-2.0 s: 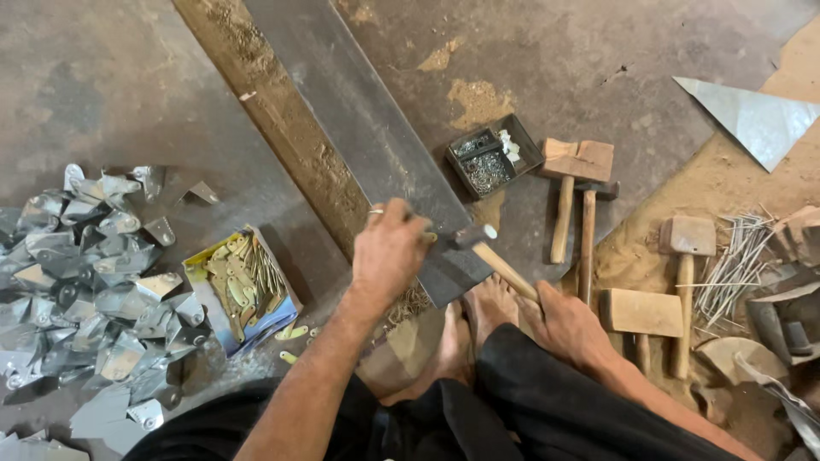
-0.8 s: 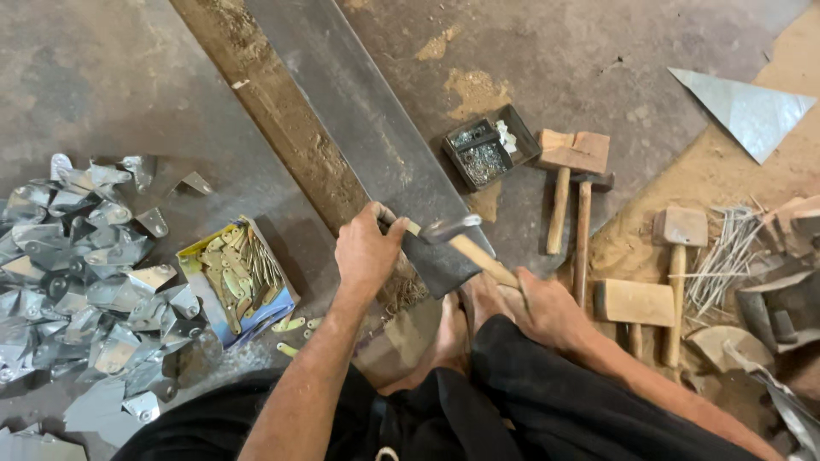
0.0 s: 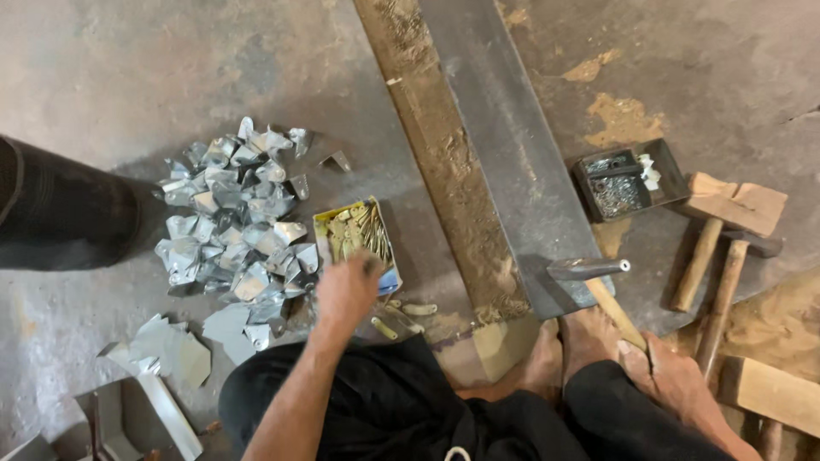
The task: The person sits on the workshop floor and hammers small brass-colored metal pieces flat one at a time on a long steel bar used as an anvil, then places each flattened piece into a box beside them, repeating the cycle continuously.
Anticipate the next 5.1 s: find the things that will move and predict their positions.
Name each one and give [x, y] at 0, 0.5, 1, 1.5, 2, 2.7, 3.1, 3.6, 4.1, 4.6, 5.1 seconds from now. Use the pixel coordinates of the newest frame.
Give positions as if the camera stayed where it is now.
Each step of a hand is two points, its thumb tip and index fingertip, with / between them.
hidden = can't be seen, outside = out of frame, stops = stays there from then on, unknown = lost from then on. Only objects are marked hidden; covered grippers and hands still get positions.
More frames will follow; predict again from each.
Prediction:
steel hammer with wooden handle: [606, 301] [605, 304] [606, 293] [587, 274] [623, 270] [602, 296] [682, 314] [614, 283] [591, 270] [602, 294] [601, 298]
small brass strip: hidden [349, 254] [471, 235] [526, 235] [529, 237] [526, 236] [524, 234] [525, 235] [519, 237] hidden hidden
left hand: [378, 268]/[378, 266] [339, 252]/[352, 240] [453, 234]/[457, 222] [524, 235]/[508, 226] [521, 235]/[505, 226] [534, 239]/[534, 229] [513, 228]/[499, 226] [515, 224]/[501, 222] [505, 231]/[485, 216] [344, 270]/[338, 266] [340, 281]/[339, 273]
right hand: [622, 344]/[632, 328] [623, 353]/[634, 340] [630, 345]/[631, 334] [618, 326]/[640, 330] [643, 325]/[655, 326] [621, 342]/[636, 335] [650, 325]/[649, 330] [632, 306]/[636, 318] [612, 333]/[626, 315] [615, 338]/[622, 322] [614, 345]/[622, 326]

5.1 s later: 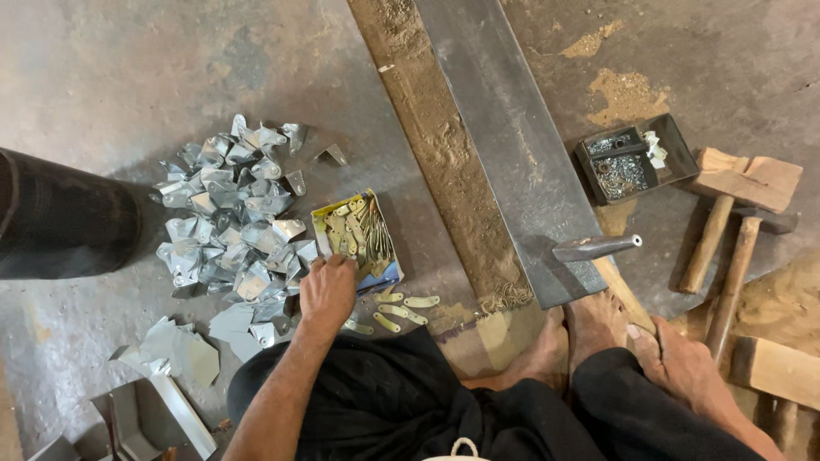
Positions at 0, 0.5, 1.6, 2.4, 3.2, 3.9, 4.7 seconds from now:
steel hammer with wooden handle: [619, 284] [629, 269] outside [627, 287] [623, 260] outside [603, 253]
small brass strip: hidden [494, 229] [545, 224] hidden [528, 214] [532, 213] [485, 270]
left hand: [351, 278]/[350, 270] [473, 234]/[475, 221] [531, 223]/[518, 216] [547, 232]/[556, 218] [517, 202]/[497, 205] [518, 206]/[499, 207] [473, 262]/[468, 242]
right hand: [634, 332]/[642, 312] [655, 322]/[660, 321] [723, 313]/[715, 304] [646, 341]/[670, 327] [652, 312]/[660, 309] [733, 298]/[732, 296] [628, 316]/[644, 288]

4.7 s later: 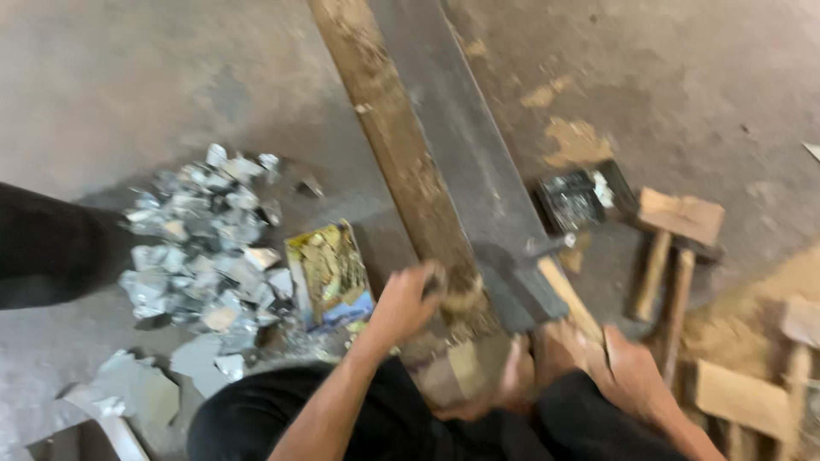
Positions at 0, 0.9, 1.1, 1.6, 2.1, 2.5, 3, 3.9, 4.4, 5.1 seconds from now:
steel hammer with wooden handle: [564, 286] [563, 300] [580, 279] [580, 275] [644, 247] [613, 267] [584, 319] [580, 282] [639, 291] [665, 224]
small brass strip: hidden [328, 251] [463, 256] [502, 257] [504, 256] [504, 255] [511, 259] [498, 261] [498, 261] hidden
left hand: [444, 293]/[440, 274] [335, 265]/[329, 255] [453, 244]/[454, 239] [496, 248]/[481, 245] [496, 246]/[480, 245] [497, 245]/[481, 244] [509, 263]/[513, 249] [491, 248]/[465, 250] [490, 252]/[465, 254] [324, 278]/[319, 279]
right hand: [589, 345]/[601, 318] [583, 353]/[587, 341] [601, 333]/[610, 335] [608, 322]/[617, 318] [652, 333]/[649, 331] [628, 334]/[636, 337] [602, 367]/[620, 357] [610, 339]/[620, 344] [640, 347]/[642, 333] [675, 288]/[664, 263]

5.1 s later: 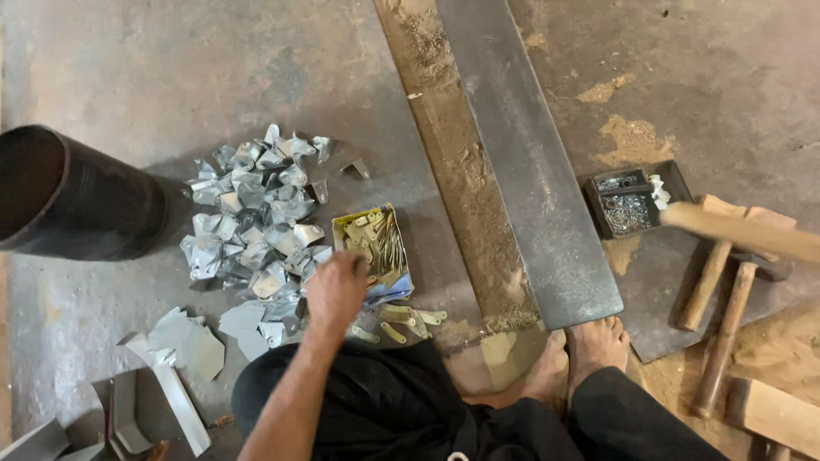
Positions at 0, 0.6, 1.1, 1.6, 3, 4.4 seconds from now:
steel hammer with wooden handle: [737, 230] [620, 304] [584, 290] [585, 289] [602, 284] [619, 308]
small brass strip: hidden hidden hidden [359, 261] [540, 248] hidden
left hand: [366, 260]/[361, 261] [366, 274]/[370, 269] [364, 271]/[365, 264] [361, 272]/[365, 253] [538, 235]/[518, 234] [552, 241]/[553, 231]
right hand: [742, 298]/[731, 271] [659, 370]/[666, 369] [610, 358]/[626, 349] [615, 362]/[625, 350] [641, 342]/[660, 342] [636, 356]/[646, 344]

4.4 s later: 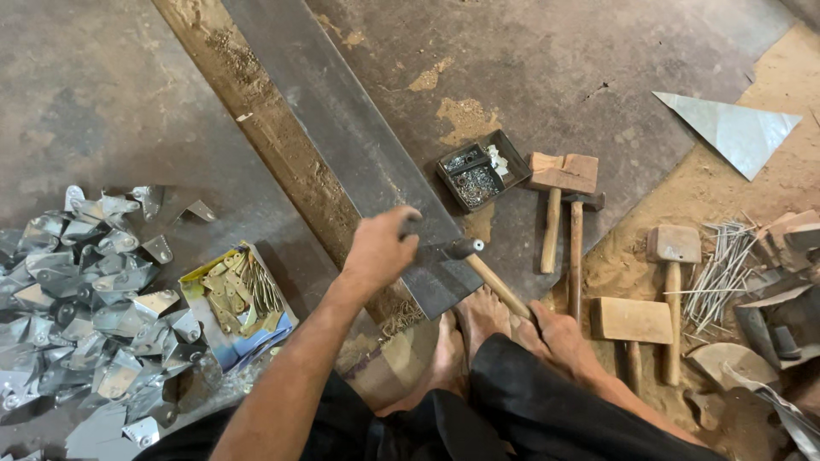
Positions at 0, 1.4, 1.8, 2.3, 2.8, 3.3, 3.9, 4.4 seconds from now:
steel hammer with wooden handle: [489, 275] [494, 247] [487, 274] [508, 228] [507, 262] [478, 279] [468, 269] [513, 284]
small brass strip: hidden [408, 245] [381, 294] hidden hidden hidden hidden hidden
small brass strip: hidden hidden hidden hidden hidden [224, 285] [312, 243] [408, 249]
left hand: [414, 234]/[414, 223] [399, 238]/[382, 244] [369, 286]/[356, 275] [236, 264]/[222, 263] [245, 263]/[228, 263] [226, 284]/[221, 280] [303, 260]/[295, 246] [381, 268]/[397, 245]
right hand: [511, 315]/[518, 300] [518, 299]/[523, 283] [504, 312]/[512, 287] [556, 226]/[540, 221] [522, 312]/[531, 292] [504, 325]/[516, 307] [494, 315]/[499, 310] [516, 310]/[519, 291]

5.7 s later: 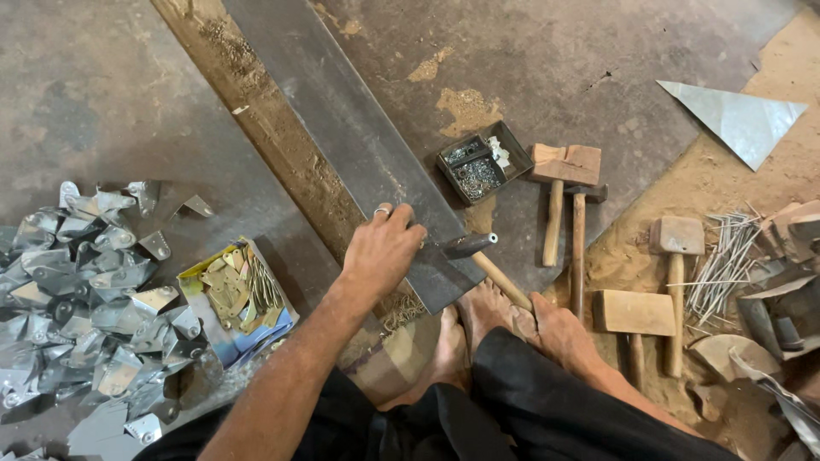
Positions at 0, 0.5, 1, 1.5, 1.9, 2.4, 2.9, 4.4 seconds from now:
steel hammer with wooden handle: [495, 273] [517, 246] [538, 255] [485, 269] [472, 293] [466, 289] [468, 293] [583, 269]
small brass strip: hidden hidden hidden hidden hidden hidden [303, 262] [415, 241]
left hand: [407, 244]/[413, 240] [400, 239]/[385, 239] [402, 240]/[376, 243] [404, 235]/[383, 240] [335, 315]/[329, 312] [229, 305]/[227, 301] [288, 264]/[293, 255] [403, 238]/[392, 233]
right hand: [515, 308]/[529, 300] [542, 290]/[546, 293] [541, 295]/[539, 294] [519, 304]/[530, 302] [539, 295]/[544, 285] [521, 252]/[530, 240] [548, 272]/[557, 254] [539, 292]/[534, 278]

